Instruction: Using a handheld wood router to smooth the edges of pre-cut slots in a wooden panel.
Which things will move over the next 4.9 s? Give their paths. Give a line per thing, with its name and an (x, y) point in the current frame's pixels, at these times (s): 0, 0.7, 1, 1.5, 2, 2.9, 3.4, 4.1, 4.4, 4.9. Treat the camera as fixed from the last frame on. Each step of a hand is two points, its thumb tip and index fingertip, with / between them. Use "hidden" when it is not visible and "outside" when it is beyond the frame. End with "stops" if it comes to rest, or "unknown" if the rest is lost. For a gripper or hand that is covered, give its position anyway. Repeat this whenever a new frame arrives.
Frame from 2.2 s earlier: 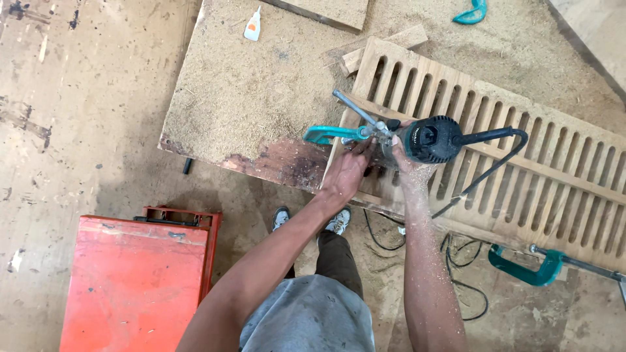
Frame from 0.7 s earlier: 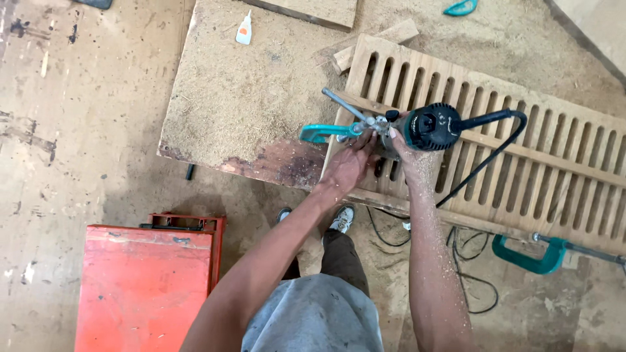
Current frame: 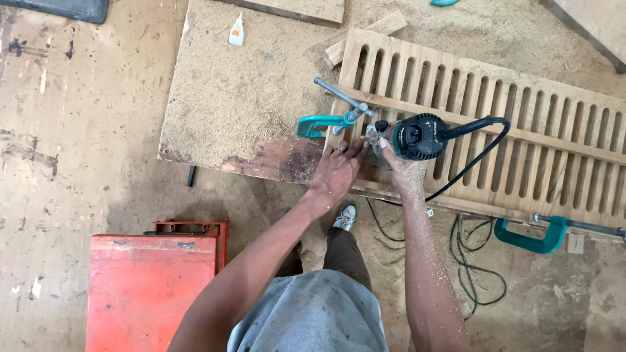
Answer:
teal and black corded trim router: (411, 138) (410, 135) (409, 148) (405, 157) (408, 140) (405, 163) (404, 160) (404, 148) (404, 133) (394, 118)
left hand: (348, 170)/(367, 146) (359, 193)/(365, 144) (361, 193)/(364, 155) (358, 194)/(359, 175) (353, 194)/(354, 174) (362, 195)/(367, 141) (363, 194)/(367, 138) (361, 170)/(363, 147) (358, 158)/(364, 137) (362, 145)/(363, 138)
right hand: (381, 140)/(400, 124) (376, 133)/(392, 118) (370, 147)/(394, 127) (371, 157)/(389, 140) (373, 140)/(390, 124) (372, 160)/(390, 142) (364, 161)/(386, 142) (361, 150)/(384, 129) (365, 135)/(390, 113) (362, 132)/(390, 107)

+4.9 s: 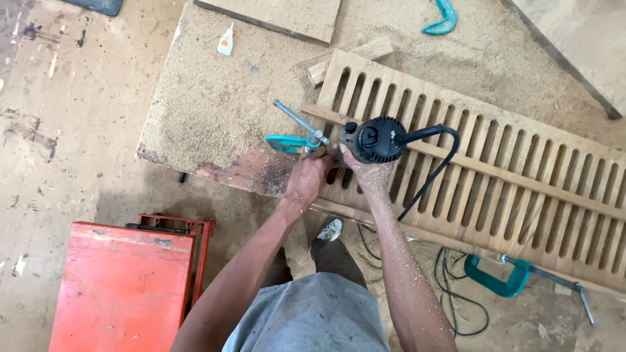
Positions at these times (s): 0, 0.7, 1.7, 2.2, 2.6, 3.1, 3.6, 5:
teal and black corded trim router: (373, 141) (372, 140) (367, 187) (364, 184) (375, 158) (377, 142) (381, 143) (386, 131)
left hand: (335, 165)/(338, 158) (344, 165)/(343, 166) (314, 205)/(321, 203) (322, 193)/(327, 183) (317, 164)/(332, 150) (333, 173)/(340, 148) (333, 171)/(346, 146) (345, 174)/(348, 148)
right hand: (340, 151)/(369, 130) (339, 153)/(371, 128) (344, 193)/(361, 173) (332, 178)/(351, 166) (392, 160)/(375, 141) (343, 140)/(362, 127) (348, 145)/(366, 127) (356, 125)/(370, 118)

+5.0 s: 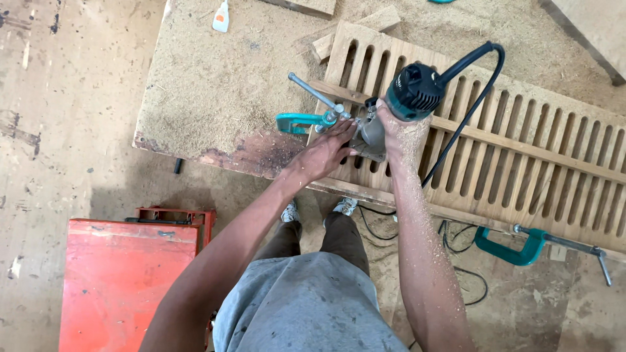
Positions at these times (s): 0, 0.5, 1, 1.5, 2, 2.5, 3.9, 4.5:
teal and black corded trim router: (403, 105) (403, 95) (399, 85) (394, 87) (403, 92) (410, 98) (416, 99) (416, 114)
left hand: (358, 152)/(360, 126) (357, 147)/(358, 124) (365, 141)/(362, 124) (365, 135)/(360, 124) (373, 140)/(367, 131) (382, 144)/(375, 134) (380, 152)/(376, 132) (376, 162)/(373, 135)
right hand: (371, 99)/(385, 91) (374, 88)/(390, 82) (372, 75)/(386, 72) (364, 81)/(372, 86) (374, 85)/(385, 85) (384, 85)/(394, 89) (391, 91)/(409, 86) (385, 107)/(408, 98)

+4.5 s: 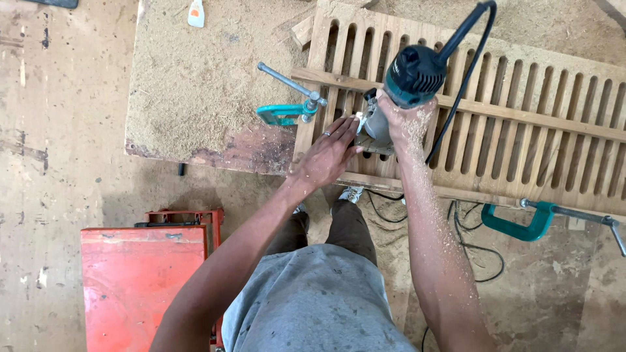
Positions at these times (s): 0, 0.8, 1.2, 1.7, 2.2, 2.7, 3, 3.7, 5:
teal and black corded trim router: (404, 93) (398, 124) (399, 126) (401, 122) (403, 114) (403, 106) (406, 106) (410, 110) (406, 123)
left hand: (366, 148)/(361, 119) (359, 158)/(357, 128) (357, 156)/(356, 130) (352, 148)/(357, 125) (350, 139)/(359, 120) (350, 144)/(359, 112) (353, 135)/(361, 110) (370, 139)/(367, 112) (377, 195)/(387, 175)
right hand: (370, 88)/(395, 76) (369, 126)/(373, 106) (368, 122)/(374, 105) (369, 113)/(377, 100) (369, 108)/(380, 98) (372, 101)/(385, 92) (371, 101)/(386, 89) (365, 110)/(389, 92) (364, 130)/(384, 109)

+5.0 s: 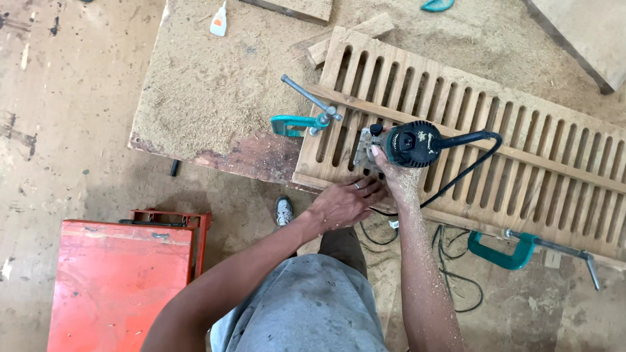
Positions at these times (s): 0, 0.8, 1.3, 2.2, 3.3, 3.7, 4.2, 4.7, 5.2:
teal and black corded trim router: (404, 146) (400, 158) (398, 169) (397, 171) (391, 176) (391, 175) (395, 161) (401, 144) (405, 134)
left hand: (372, 211)/(382, 192) (350, 205)/(360, 140) (351, 204)/(359, 144) (350, 202)/(358, 145) (348, 202)/(357, 148) (348, 202)/(357, 149) (348, 201)/(356, 136) stops
right hand: (364, 148)/(384, 131) (363, 158)/(380, 143) (361, 161)/(383, 143) (358, 165)/(381, 148) (358, 170)/(377, 154) (353, 172)/(378, 152) (355, 161)/(382, 141) (359, 145)/(390, 121) (364, 136)/(386, 116)

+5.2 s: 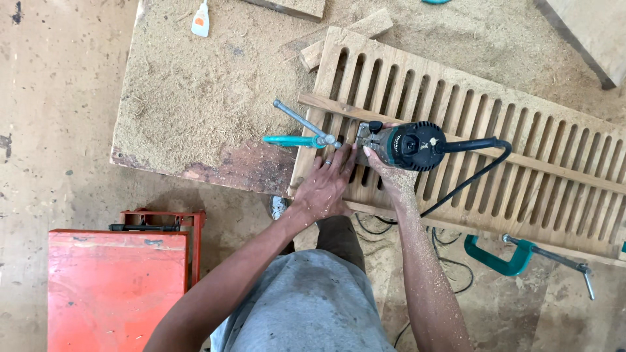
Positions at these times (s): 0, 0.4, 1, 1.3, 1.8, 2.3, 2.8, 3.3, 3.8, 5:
teal and black corded trim router: (406, 146) (407, 143) (411, 146) (406, 148) (399, 170) (401, 165) (398, 176) (396, 190) (392, 190) (401, 139)
left hand: (349, 217)/(355, 148) (351, 218)/(355, 147) (351, 218)/(360, 150) (346, 208)/(354, 155) (346, 213)/(352, 182) (357, 228)/(375, 213) (327, 217)/(329, 175) (348, 215)/(356, 159) (353, 213)/(353, 160) (354, 165)/(357, 133)
right hand: (363, 147)/(386, 126) (364, 143)/(391, 122) (372, 149)/(395, 121) (371, 143)/(396, 127) (362, 163)/(390, 144) (361, 163)/(392, 141) (355, 171)/(382, 152) (359, 183)/(377, 170) (359, 180)/(376, 171) (360, 137)/(390, 119)

